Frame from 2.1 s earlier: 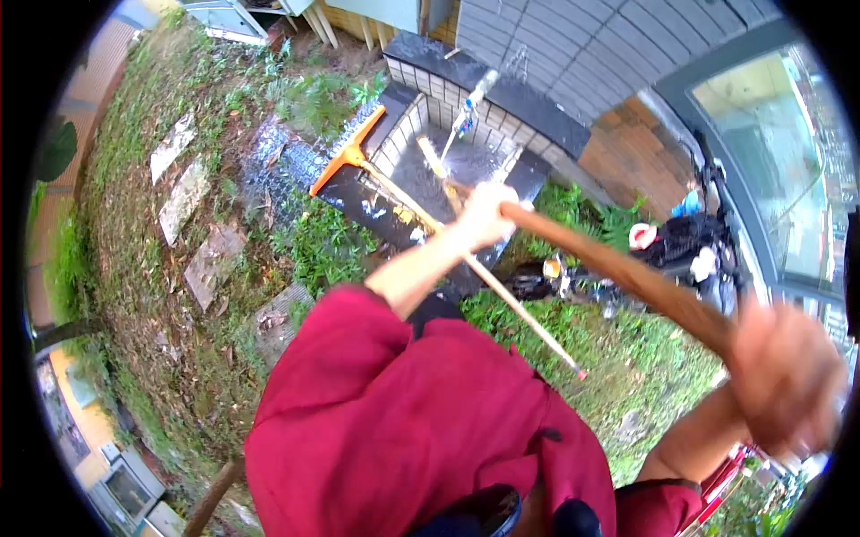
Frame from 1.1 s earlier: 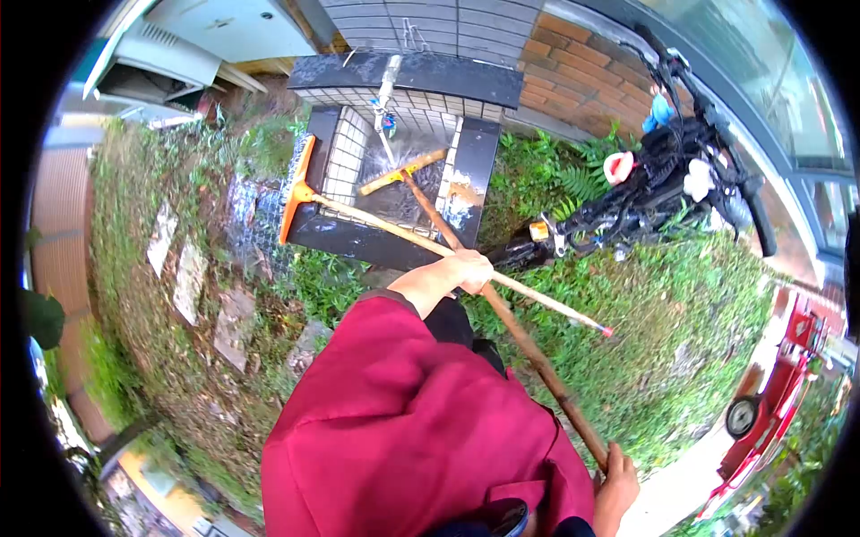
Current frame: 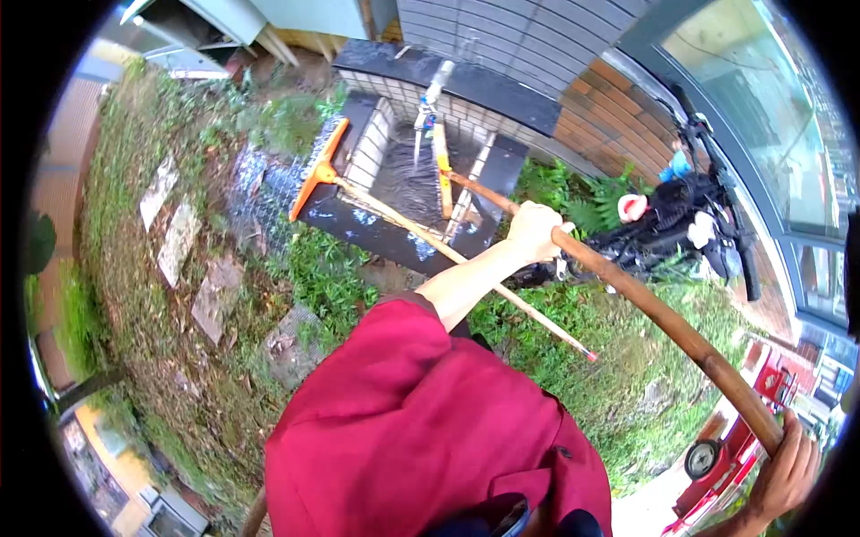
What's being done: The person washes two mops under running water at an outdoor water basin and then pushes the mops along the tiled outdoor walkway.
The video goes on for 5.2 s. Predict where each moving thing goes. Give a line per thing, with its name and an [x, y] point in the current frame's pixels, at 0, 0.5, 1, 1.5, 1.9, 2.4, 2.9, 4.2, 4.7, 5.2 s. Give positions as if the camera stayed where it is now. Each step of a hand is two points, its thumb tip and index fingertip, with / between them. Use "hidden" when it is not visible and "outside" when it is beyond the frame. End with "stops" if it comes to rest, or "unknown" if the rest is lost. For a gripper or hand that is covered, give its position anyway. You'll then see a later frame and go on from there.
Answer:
mop with wooden head and yellow clamp: [505, 204] [491, 232] [477, 248] [481, 227] [503, 225] [472, 247] [462, 281] [445, 219] [404, 197] [464, 230]
left hand: [570, 231]/[550, 235] [518, 284]/[515, 272] [495, 294]/[491, 291] [512, 269]/[507, 259] [544, 288]/[539, 272] [487, 321]/[484, 313] [477, 355]/[474, 342] [483, 214]/[475, 209] [513, 205]/[503, 207] [490, 279]/[488, 271]
right hand: [794, 428]/[804, 412] [693, 448]/[699, 455] [647, 463]/[652, 466] [678, 462]/[701, 456] [698, 485]/[714, 480] [580, 506]/[579, 512] [591, 494]/[590, 485] unknown

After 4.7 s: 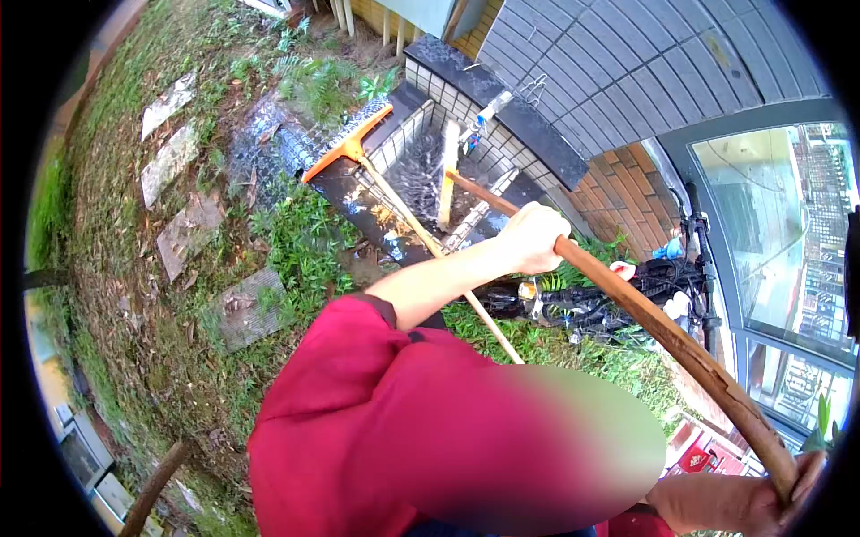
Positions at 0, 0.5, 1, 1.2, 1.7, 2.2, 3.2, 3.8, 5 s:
mop with wooden head and yellow clamp: [505, 207] [488, 248] [522, 300] [552, 302] [522, 280] [479, 298] [534, 283] [553, 299] [502, 290]
left hand: [559, 242]/[551, 241] [489, 299]/[489, 291] [499, 334]/[500, 329] [532, 336]/[536, 333] [500, 313]/[502, 309] [474, 348]/[475, 344] [526, 315]/[526, 307] [569, 343]/[558, 335] [492, 334]/[493, 329]

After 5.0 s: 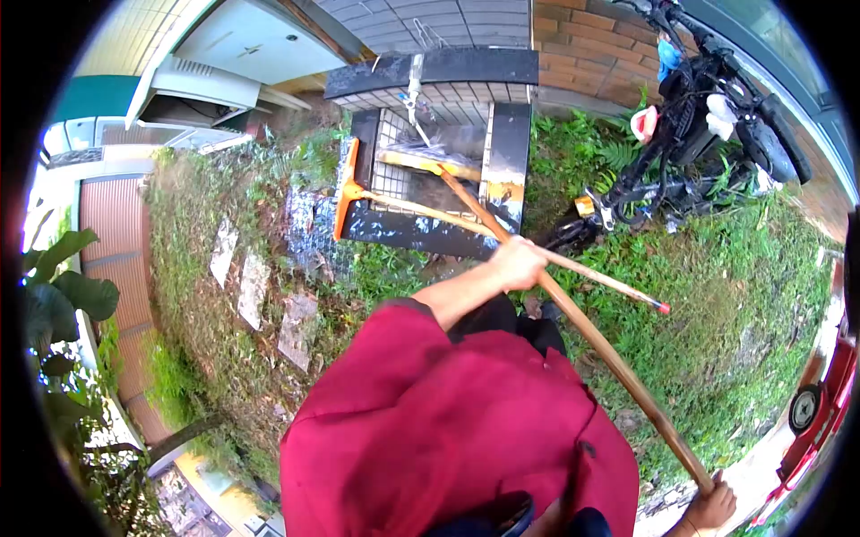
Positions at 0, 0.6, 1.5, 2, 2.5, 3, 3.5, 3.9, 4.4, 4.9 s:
mop with wooden head and yellow clamp: [494, 227] [503, 209] [393, 250] [401, 257] [394, 261] [396, 259] [392, 250] [377, 207] [390, 188] [539, 317]
mop with orange head: [443, 216] [443, 216] [443, 216] [443, 216] [443, 216] [443, 216] [443, 216] [440, 211] [378, 208] [406, 319]
left hand: [530, 275]/[530, 270] [539, 259]/[537, 247] [464, 284]/[453, 280] [405, 103]/[393, 114] [410, 95]/[400, 95] [422, 139]/[416, 125] [351, 246]/[358, 249] [436, 206]/[426, 216] [397, 211]/[399, 221] [373, 260]/[368, 276]
right hand: [724, 471]/[716, 488] [711, 482]/[719, 497] [752, 393]/[751, 414] [770, 375]/[773, 391] [757, 376]/[760, 386] [739, 368]/[746, 373] [719, 353]/[728, 340] [486, 260]/[477, 242] [478, 270]/[493, 258] [534, 471]/[551, 457]

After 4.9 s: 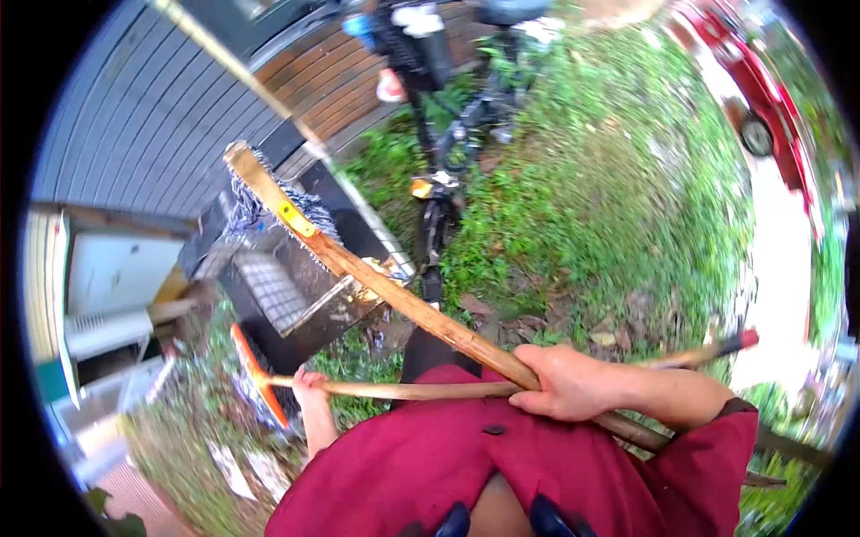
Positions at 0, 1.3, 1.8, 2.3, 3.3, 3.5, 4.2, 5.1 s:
mop with wooden head and yellow clamp: [363, 273] [795, 363] [802, 360] [808, 354] [818, 349] [820, 348] [820, 351] [822, 369]
mop with orange head: [352, 389] [750, 285] [798, 261] [806, 273] [821, 297] [823, 301] [822, 314] [823, 350]
left hand: [298, 367]/[302, 382] [746, 261]/[748, 266] [794, 259]/[795, 260] [802, 275]/[803, 274] [817, 301]/[818, 301] [819, 304]/[820, 304] [818, 317]/[819, 317] [820, 351]/[819, 353]
right hand: [515, 402]/[524, 377] [781, 397]/[779, 399] [798, 374]/[796, 377] [808, 358]/[808, 360] [818, 352]/[819, 353] [821, 351]/[821, 352] [820, 353]/[821, 353] [822, 367]/[822, 366]

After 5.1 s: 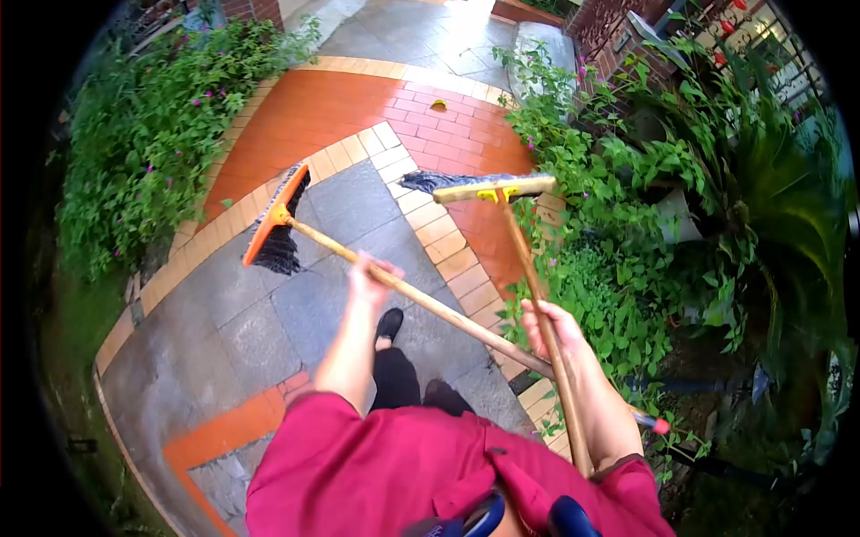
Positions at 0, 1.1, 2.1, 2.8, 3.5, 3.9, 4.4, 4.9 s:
mop with wooden head and yellow clamp: [521, 251] [477, 328] [462, 167] [465, 37] outside outside outside outside
mop with orange head: [343, 251] [330, 343] [329, 183] [381, 35] outside outside outside outside
left hand: [362, 252]/[377, 261] [325, 396]/[325, 405] [265, 312]/[258, 301] [340, 62]/[334, 62] outside outside outside outside
right hand: [536, 303]/[525, 308] [499, 449]/[512, 427] [521, 289]/[526, 264] [488, 75]/[495, 71] [480, 10]/[485, 8] outside outside outside

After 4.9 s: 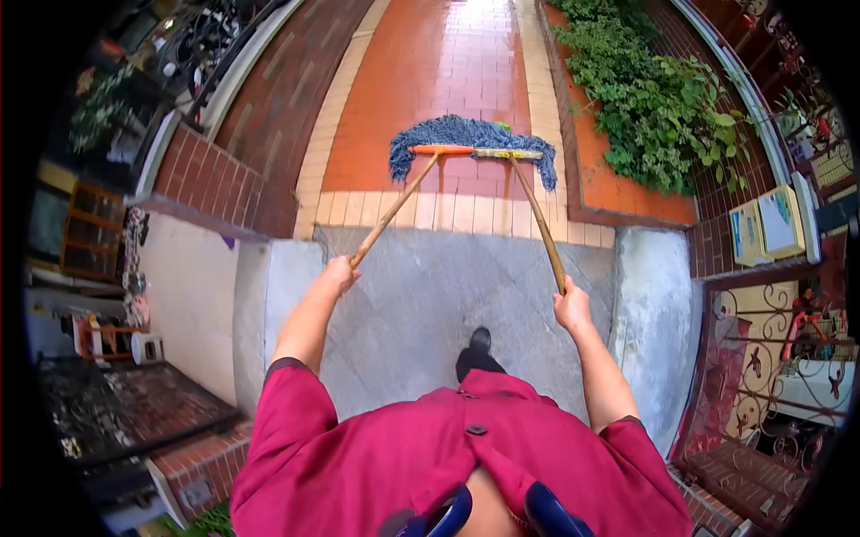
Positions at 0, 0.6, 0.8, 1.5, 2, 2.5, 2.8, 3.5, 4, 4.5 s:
mop with wooden head and yellow clamp: [532, 201] [504, 35] [503, 11] outside outside outside outside outside stops
mop with orange head: [404, 197] [417, 42] [426, 13] outside outside outside outside outside stops
left hand: [359, 276]/[351, 268] [379, 82]/[374, 80] [392, 40]/[386, 41] outside outside outside outside outside outside outside
right hand: [554, 297]/[565, 279] [531, 75]/[536, 72] [529, 40]/[534, 38] outside outside outside outside outside outside outside

